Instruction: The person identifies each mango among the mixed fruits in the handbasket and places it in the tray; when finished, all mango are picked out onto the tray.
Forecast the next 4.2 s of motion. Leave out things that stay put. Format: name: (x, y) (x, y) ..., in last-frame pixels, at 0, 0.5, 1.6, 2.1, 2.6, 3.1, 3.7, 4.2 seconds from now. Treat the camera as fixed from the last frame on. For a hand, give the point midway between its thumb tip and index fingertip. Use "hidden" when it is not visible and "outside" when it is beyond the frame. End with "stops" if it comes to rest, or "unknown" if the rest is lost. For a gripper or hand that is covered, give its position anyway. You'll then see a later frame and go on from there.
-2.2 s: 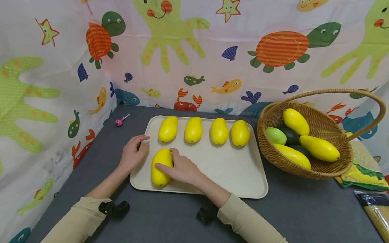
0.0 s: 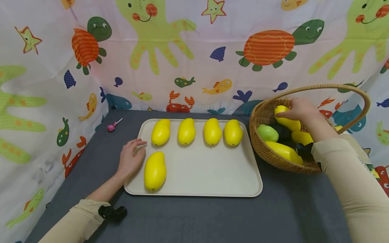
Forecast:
yellow mango: (288, 119) (287, 119) (265, 126) (210, 148) (187, 169) (183, 171) stops
right hand: (284, 114) (284, 116) (268, 125) (213, 149) (190, 169) (184, 176) (181, 180) (182, 176)

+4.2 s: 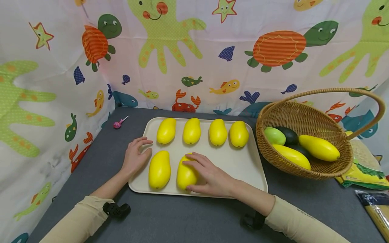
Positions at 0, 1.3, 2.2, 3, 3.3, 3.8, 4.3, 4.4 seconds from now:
yellow mango: (292, 156) (292, 156) (294, 157) (287, 139) (259, 148) (228, 164) (222, 171) (221, 172)
right hand: (187, 175) (259, 142) (286, 155) (286, 135) (260, 144) (233, 154) (226, 158) (225, 159)

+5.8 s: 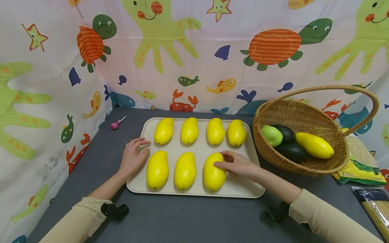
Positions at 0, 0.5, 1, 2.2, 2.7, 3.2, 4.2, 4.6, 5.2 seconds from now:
yellow mango: (315, 145) (315, 145) (315, 145) (315, 145) (317, 144) (319, 142) (271, 149) (259, 159) (245, 172)
right hand: (218, 158) (218, 158) (219, 157) (294, 133) unknown

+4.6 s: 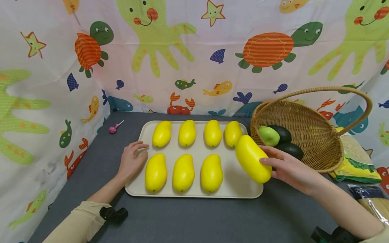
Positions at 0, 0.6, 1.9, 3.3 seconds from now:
yellow mango: (253, 159) (241, 172) (236, 173) (237, 173)
right hand: (258, 153) (246, 166) (241, 167) (243, 172)

